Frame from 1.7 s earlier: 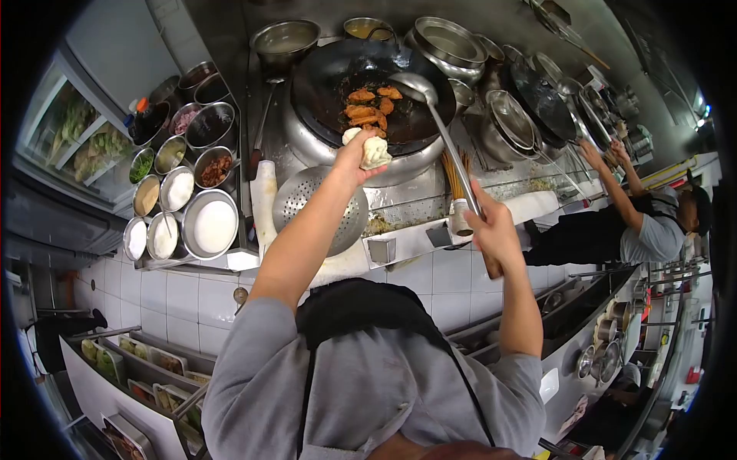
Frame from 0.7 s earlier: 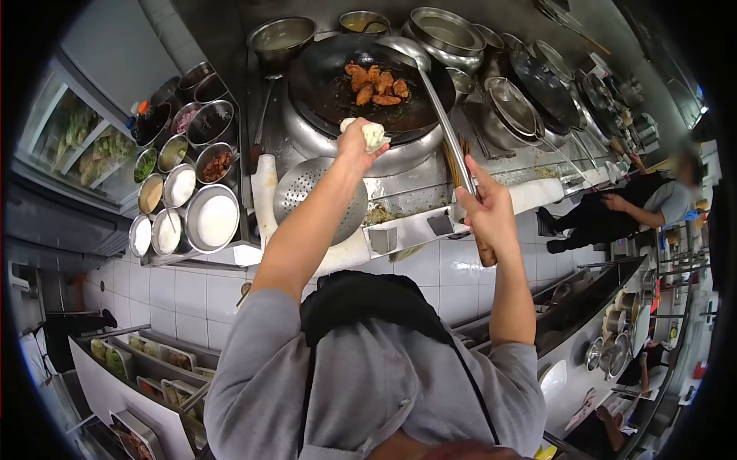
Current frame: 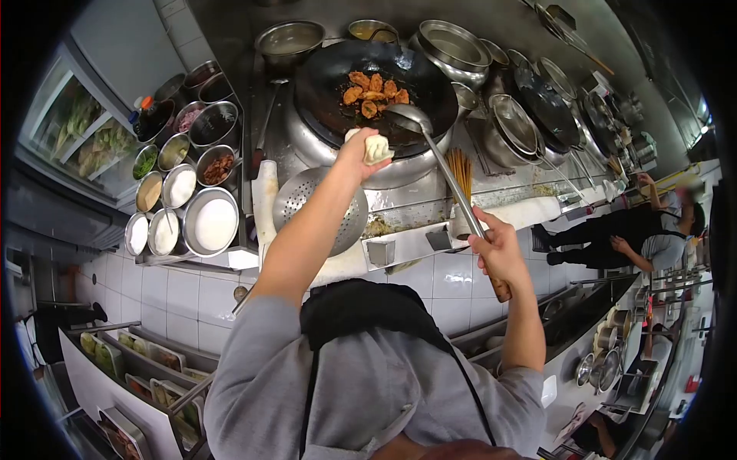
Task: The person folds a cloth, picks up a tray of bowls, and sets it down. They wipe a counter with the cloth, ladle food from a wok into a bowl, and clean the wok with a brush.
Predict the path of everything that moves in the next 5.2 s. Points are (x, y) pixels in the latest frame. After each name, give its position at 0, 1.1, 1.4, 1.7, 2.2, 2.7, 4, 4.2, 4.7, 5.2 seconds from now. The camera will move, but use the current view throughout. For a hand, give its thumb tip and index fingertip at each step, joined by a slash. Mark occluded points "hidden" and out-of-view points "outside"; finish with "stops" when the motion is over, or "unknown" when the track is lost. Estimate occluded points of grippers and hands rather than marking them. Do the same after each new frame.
black wok: (375, 99) (376, 101) (376, 99) (381, 103) (387, 105) (405, 116) (436, 211) (469, 268) (500, 358) (502, 357)
steel ladle with wooden handle: (449, 178) (468, 168) (455, 187) (450, 168) (475, 165) (434, 164) (446, 323) (470, 377) (522, 442) (514, 429)
bunched pale cloth: (373, 148) (374, 147) (374, 150) (381, 153) (382, 157) (371, 186) (333, 270) (352, 300) (415, 354) (428, 354)
fried chicken pieces: (373, 93) (380, 105) (378, 98) (385, 104) (382, 102) (395, 112) (457, 212) (509, 279) (571, 409) (544, 400)
left hand: (375, 133)/(377, 135) (375, 135)/(378, 137) (375, 136)/(378, 137) (378, 141)/(381, 141) (382, 143)/(389, 147) (379, 174)/(381, 177) (345, 258)/(351, 255) (370, 293)/(376, 291) (429, 352)/(431, 350) (442, 353)/(441, 350)
right hand: (472, 238)/(474, 208) (482, 228)/(488, 198) (484, 242)/(482, 211) (473, 205)/(467, 175) (489, 202)/(491, 186) (441, 186)/(437, 194) (429, 373)/(423, 352) (446, 417)/(444, 397) (497, 448)/(500, 442) (486, 437)/(496, 440)

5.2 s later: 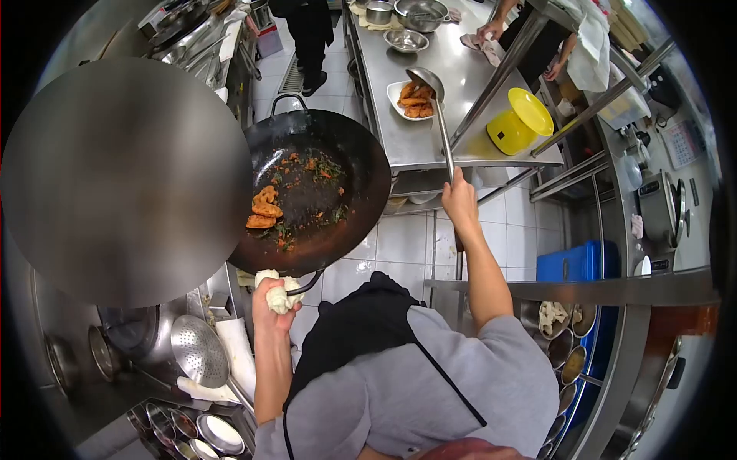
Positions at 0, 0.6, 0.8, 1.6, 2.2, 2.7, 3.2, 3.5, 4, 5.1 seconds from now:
black wok: (302, 193) (270, 205) (269, 212) (289, 197) (294, 195) (297, 199) (285, 210) (278, 217) (290, 209) (290, 207)
steel ladle with wooden handle: (444, 144) (328, 209) (316, 231) (368, 199) (443, 142) (448, 141) (354, 220) (328, 248) (375, 207) (435, 157)
right hand: (448, 184)/(457, 168) (358, 249)/(351, 230) (348, 263)/(342, 258) (399, 232)/(382, 226) (438, 169)/(440, 173) (448, 179)/(457, 166) (378, 254)/(373, 240) (360, 274)/(354, 272) (402, 241)/(393, 235) (430, 203)/(435, 182)

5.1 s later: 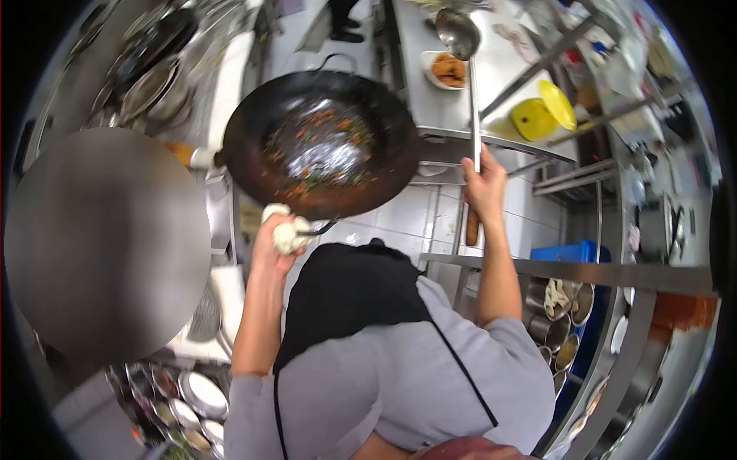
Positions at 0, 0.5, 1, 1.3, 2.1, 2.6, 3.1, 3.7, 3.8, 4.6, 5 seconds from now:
black wok: (320, 145) (300, 131) (292, 119) (298, 114) (325, 109) (305, 118) (303, 123) (367, 65) stops
steel ladle with wooden handle: (474, 121) (370, 162) (350, 187) (394, 138) (417, 160) (328, 199) (361, 175) (491, 100) (491, 100) (486, 104) (485, 106)
bunched pale cloth: (288, 231) (283, 233) (272, 228) (273, 221) (299, 203) (304, 209) (263, 219) (315, 148) (318, 141) (312, 131) (308, 132)
left hand: (286, 214)/(289, 213) (282, 216)/(282, 213) (270, 207)/(271, 202) (272, 201)/(275, 197) (300, 183)/(302, 182) (304, 193)/(299, 189) (264, 197)/(269, 199) (315, 127)/(318, 129) (319, 120)/(321, 123) (316, 112)/(316, 116) (312, 114)/(312, 116)
right hand: (464, 164)/(469, 145) (405, 211)/(403, 181) (405, 238)/(395, 202) (417, 198)/(417, 164) (444, 221)/(446, 194) (361, 239)/(351, 234) (402, 220)/(384, 210) (489, 134)/(486, 129) (488, 133)/(486, 131) (486, 140)/(492, 123) (478, 149)/(491, 130)

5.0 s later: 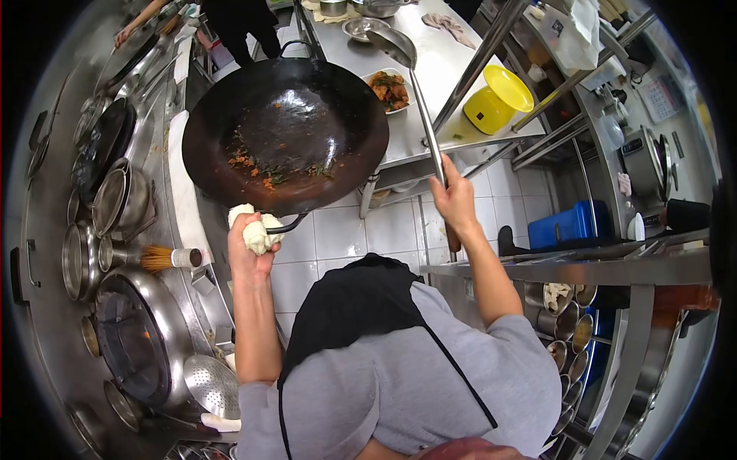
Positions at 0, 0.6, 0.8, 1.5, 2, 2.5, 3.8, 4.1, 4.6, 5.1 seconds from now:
black wok: (286, 136) (266, 100) (271, 74) (280, 44) (268, 47) (275, 50) (187, 177) (137, 256) (126, 328) (123, 318)
steel ladle with wooden handle: (428, 129) (328, 106) (323, 119) (380, 116) (426, 114) (408, 123) (345, 152) (224, 247) (174, 330) (144, 304)
bunched pale cloth: (257, 231) (262, 196) (256, 164) (266, 126) (266, 122) (270, 132) (186, 293) (172, 356) (173, 388) (167, 375)
left hand: (253, 212)/(255, 213) (259, 176)/(261, 177) (253, 144)/(255, 145) (263, 107)/(262, 109) (263, 105)/(260, 105) (266, 114)/(263, 114) (169, 276)/(172, 273) (154, 346)/(158, 340) (155, 383)/(161, 380) (153, 371)/(154, 361)
right hand: (433, 179)/(441, 154) (343, 136)/(344, 121) (363, 156)/(358, 134) (419, 154)/(414, 128) (446, 162)/(449, 137) (433, 163)/(433, 139) (355, 199)/(345, 186) (239, 264)/(217, 249) (186, 345)/(168, 326) (343, 145)/(343, 147)

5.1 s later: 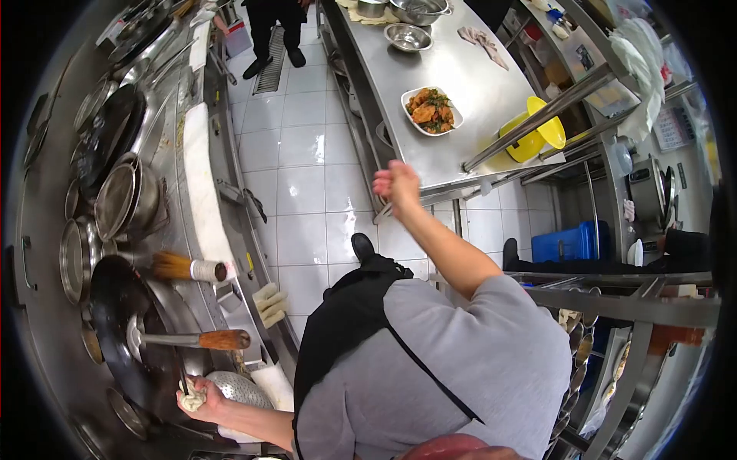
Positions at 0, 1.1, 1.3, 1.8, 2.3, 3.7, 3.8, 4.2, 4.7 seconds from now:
black wok: (138, 337) (132, 332) (132, 334) (136, 337) (132, 350) (140, 356) stops
steel ladle with wooden handle: (184, 340) (184, 340) (184, 340) (184, 340) (184, 340) (184, 340) (140, 337) (82, 332) (84, 344)
bunched pale cloth: (192, 397) (183, 376) (181, 383) (174, 392) (177, 385) (188, 377) (198, 384) (154, 355) (157, 351)
white serving bowl: (432, 112) (473, 66) (475, 61) stops
fried chicken pieces: (432, 110) (471, 65) (474, 60) stops
left hand: (176, 393)/(177, 383) (167, 374)/(169, 362) (167, 378)/(169, 366) (160, 388)/(162, 377) (163, 385)/(164, 373) (174, 378)/(176, 372) (187, 380)/(185, 376) (159, 346)/(150, 360) (158, 341)/(153, 354)
right hand: (391, 165)/(389, 166) (463, 75)/(470, 82) (467, 71)/(475, 77) (471, 68)/(472, 70) (408, 95)/(409, 95) (154, 317)/(143, 304) (169, 304)/(154, 296) (101, 318)/(100, 314) (88, 343)/(87, 342)

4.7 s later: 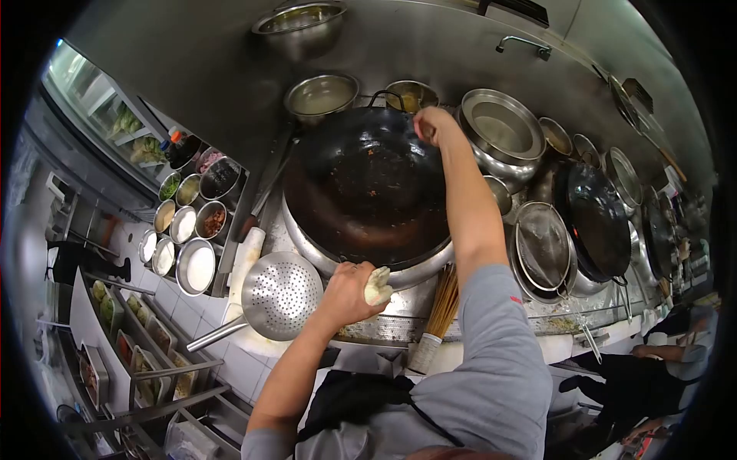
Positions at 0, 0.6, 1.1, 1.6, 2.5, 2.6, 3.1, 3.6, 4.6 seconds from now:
steel ladle with wooden handle: (421, 112) (519, 153) (496, 211) (398, 308) (416, 280) (452, 257) (512, 153) (510, 190) (336, 268)
bunched pale cloth: (378, 286) (377, 283) (375, 285) (356, 298) (369, 290) (368, 288) (367, 282) (366, 283) (297, 291)
left hand: (387, 299)/(376, 276) (385, 296)/(372, 276) (379, 301)/(368, 278) (364, 310)/(372, 281) (378, 301)/(369, 278) (379, 302)/(367, 278) (375, 296)/(365, 274) (374, 299)/(362, 275) (275, 267)/(314, 282)
right hand: (420, 115)/(421, 116) (516, 169)/(515, 170) (521, 249)/(488, 227) (383, 365)/(404, 341) (396, 338)/(411, 323) (426, 313)/(444, 294) (505, 171)/(504, 176) (526, 198)/(500, 191) (433, 344)/(459, 324)

